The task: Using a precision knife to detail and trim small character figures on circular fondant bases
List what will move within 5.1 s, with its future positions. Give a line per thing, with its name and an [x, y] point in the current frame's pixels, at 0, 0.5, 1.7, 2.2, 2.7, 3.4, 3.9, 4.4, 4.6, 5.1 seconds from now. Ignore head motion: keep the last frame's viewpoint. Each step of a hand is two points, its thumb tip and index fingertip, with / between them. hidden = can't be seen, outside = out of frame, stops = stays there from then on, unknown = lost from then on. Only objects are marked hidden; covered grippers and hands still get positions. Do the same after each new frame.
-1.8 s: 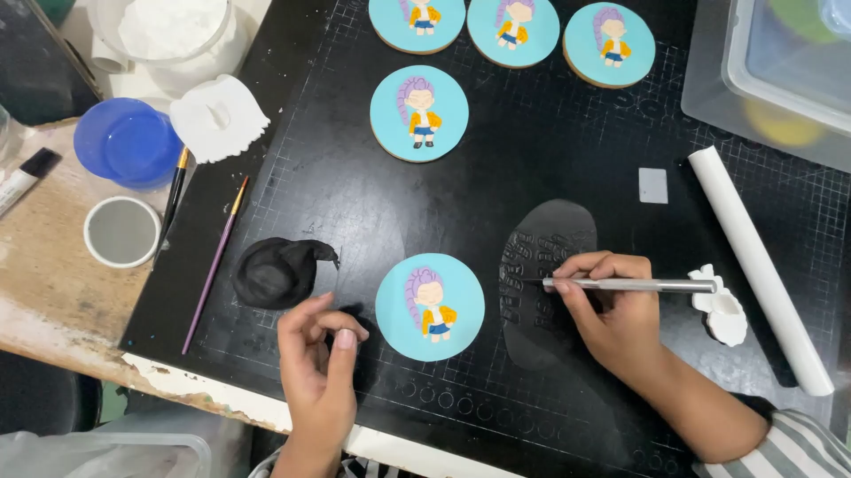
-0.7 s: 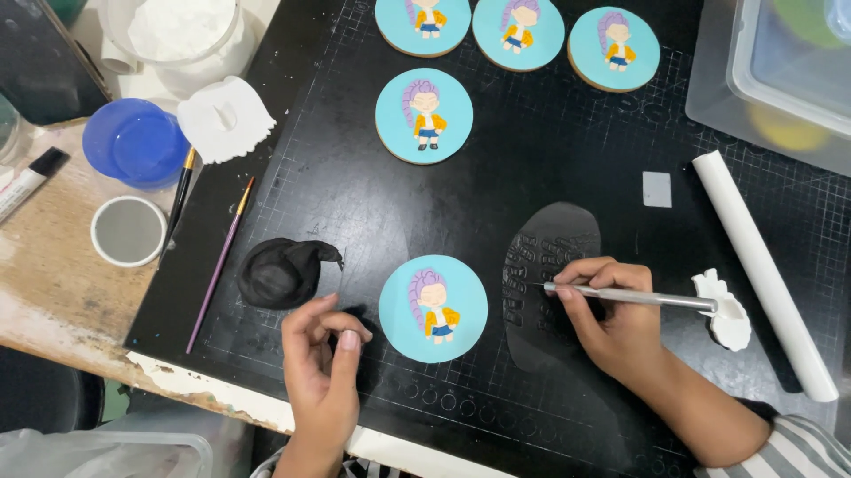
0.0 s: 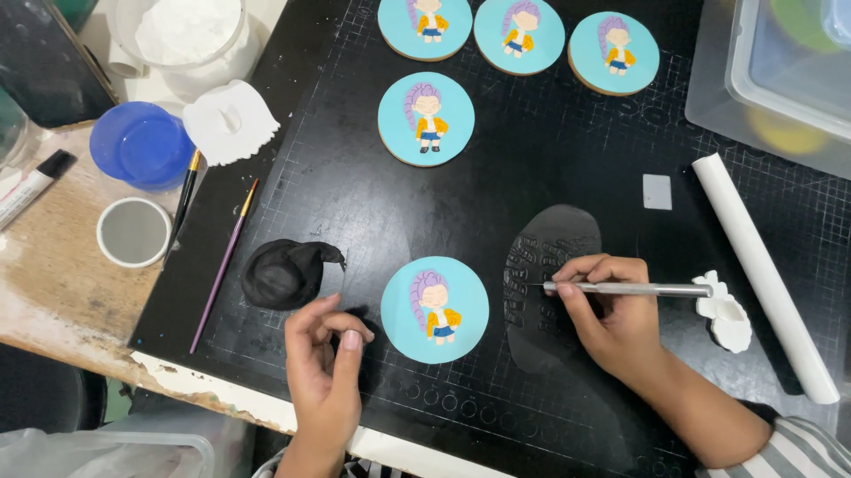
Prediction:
silver precision craft knife: [621, 288] [627, 273] [612, 245] [600, 246] [597, 249] [602, 241] [623, 284] [546, 351] [541, 371] [540, 379]
left hand: [350, 333]/[337, 302] [349, 333]/[338, 303] [357, 335]/[347, 307] [476, 345]/[508, 319] [494, 335]/[517, 303] [485, 338]/[530, 303] [437, 380]/[379, 290] [431, 375]/[389, 297] [431, 389]/[399, 326] [441, 411]/[433, 386]
right hand: [565, 285]/[594, 278] [573, 275]/[599, 266] [566, 257]/[581, 238] [557, 262]/[573, 234] [554, 263]/[570, 239] [565, 254]/[578, 235] [588, 287]/[606, 281] [517, 358]/[524, 350] [504, 373]/[517, 367] [500, 378]/[514, 372]

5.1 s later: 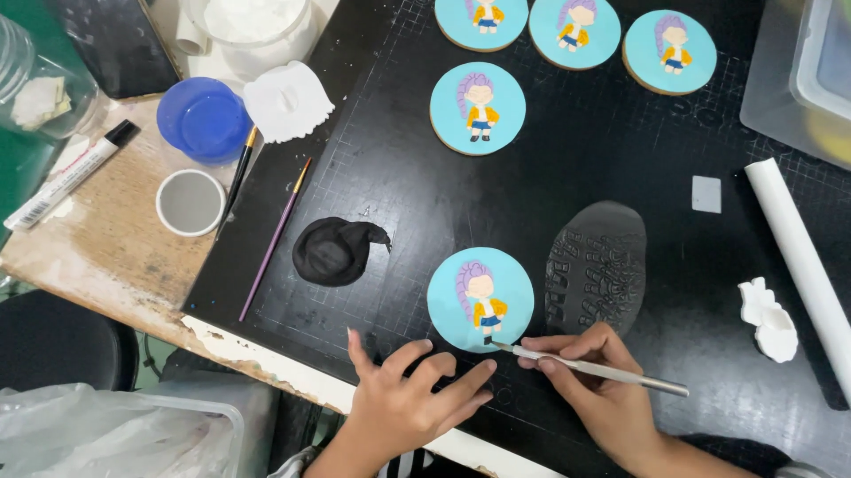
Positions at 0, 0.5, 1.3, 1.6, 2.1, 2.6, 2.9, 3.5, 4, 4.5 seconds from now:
left hand: [487, 393]/[483, 367] [488, 388]/[483, 356] [486, 383]/[482, 348] stops

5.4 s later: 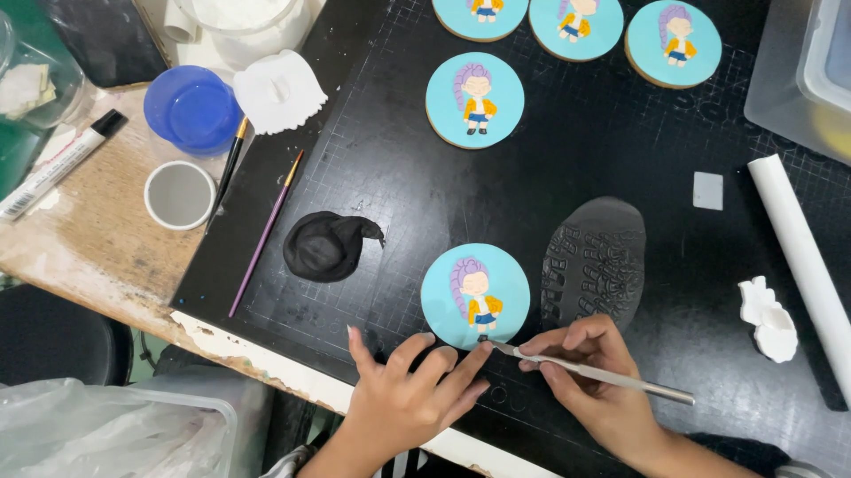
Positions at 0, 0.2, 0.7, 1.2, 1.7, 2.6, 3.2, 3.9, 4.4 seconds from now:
silver precision craft knife: [593, 372] [592, 373] [592, 371] [590, 370] [590, 371] [550, 404] [542, 399] [535, 396] [534, 394]
right hand: [548, 367]/[566, 349] [546, 368]/[566, 350] [549, 366]/[566, 349] [547, 367]/[566, 351] [547, 367]/[564, 350] [521, 403]/[529, 399] [509, 405]/[518, 387] [506, 406]/[514, 387] [504, 405]/[511, 385]

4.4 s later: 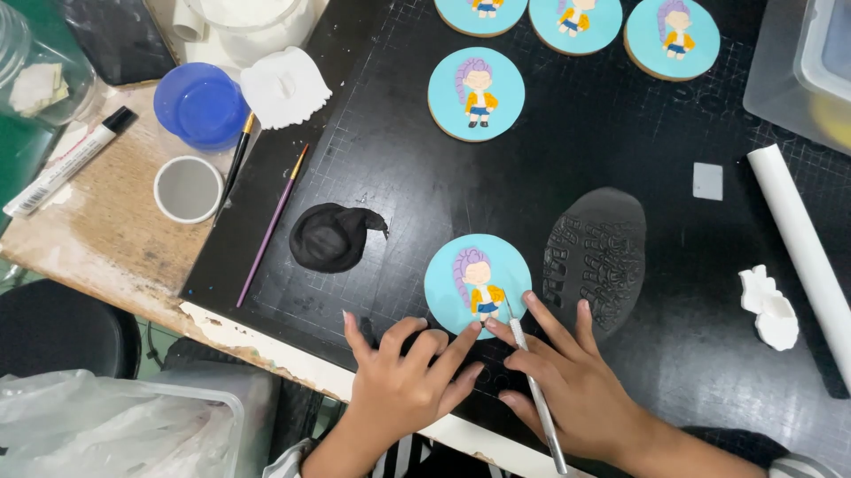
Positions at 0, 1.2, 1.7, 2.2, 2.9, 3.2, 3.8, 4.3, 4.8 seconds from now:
silver precision craft knife: [533, 381] [588, 340] [588, 340] [588, 338] [589, 334] [592, 331] [599, 348] [607, 396] [540, 419]
left hand: [480, 363]/[471, 327] [475, 360]/[468, 338] [476, 362]/[470, 341] [477, 359]/[475, 337] [476, 360]/[474, 337] [476, 362]/[474, 337] [488, 365]/[470, 339] [483, 381]/[485, 376] [493, 388]/[459, 398]
right hand: [504, 392]/[511, 373] [549, 342]/[576, 330] [549, 340]/[574, 330] [549, 339]/[574, 329] [553, 334]/[577, 325] [555, 331]/[579, 323] [554, 355]/[585, 338] [555, 399]/[556, 384] [508, 403]/[530, 403]

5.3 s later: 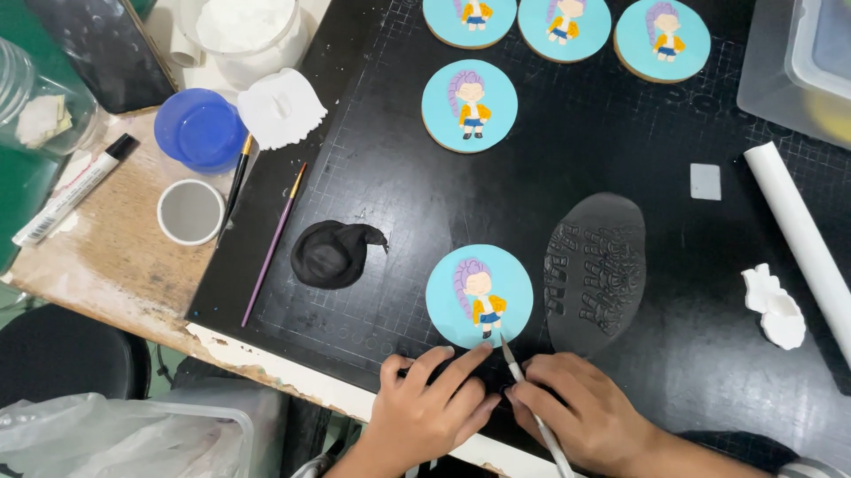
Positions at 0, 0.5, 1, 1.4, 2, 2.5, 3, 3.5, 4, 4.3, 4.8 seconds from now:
silver precision craft knife: [536, 412] [532, 414] [530, 414] [529, 415] [542, 423] [591, 428] [588, 426] [556, 396] [596, 401] [570, 428] [561, 424]
left hand: [494, 391]/[463, 397] [494, 388]/[462, 394] [494, 390]/[464, 394] [494, 389]/[464, 394] [493, 386]/[461, 395] [495, 407]/[496, 399] [444, 394]/[443, 400] [475, 347]/[443, 358] [494, 375]/[446, 354] [489, 357]/[450, 331] [491, 355]/[451, 343]
right hand: [515, 399]/[518, 389] [505, 395]/[510, 387] [504, 396]/[509, 388] [503, 396]/[508, 388] [513, 406]/[518, 401] [532, 430]/[526, 425] [549, 417]/[539, 402] [523, 398]/[529, 366] [566, 395]/[554, 355] [544, 419]/[535, 390] [531, 401]/[536, 383]

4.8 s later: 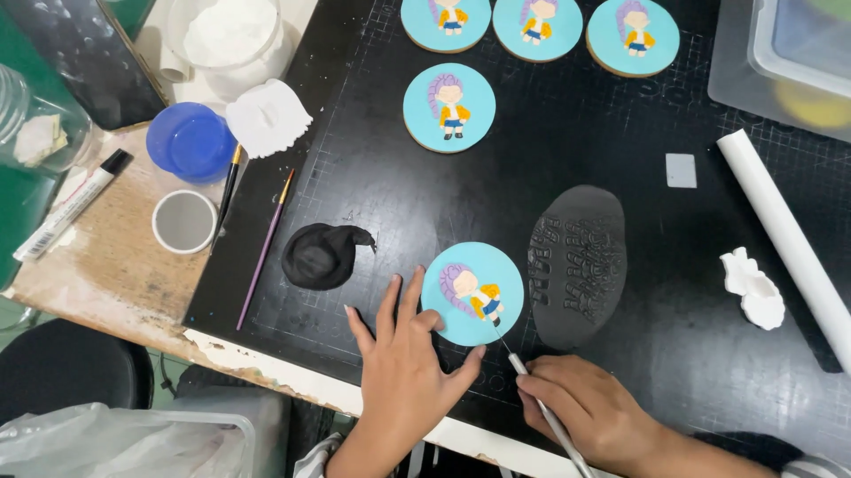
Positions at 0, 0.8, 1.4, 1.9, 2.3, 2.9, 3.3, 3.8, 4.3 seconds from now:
silver precision craft knife: [549, 416] [544, 411] [542, 407] [543, 410] [542, 412] [542, 412] [542, 412] [547, 424] [575, 404]
round turquoise fondant base with girl figure: [472, 293] [472, 293] [472, 293] [473, 294] [471, 294] [471, 295] [472, 295] [466, 295] [453, 295]
left hand: [479, 350]/[439, 341] [480, 351]/[435, 339] [480, 350]/[435, 338] [480, 351]/[435, 338] [480, 351]/[435, 340] [480, 351]/[435, 340] [478, 351]/[435, 341] [470, 352]/[430, 343] [483, 400]/[479, 393]
right hand: [520, 395]/[523, 376] [517, 390]/[522, 375] [517, 387]/[521, 373] [515, 387]/[521, 376] [516, 395]/[519, 381] [518, 395]/[520, 379] [519, 395]/[520, 382] [519, 413]/[523, 400] [538, 411]/[534, 400]

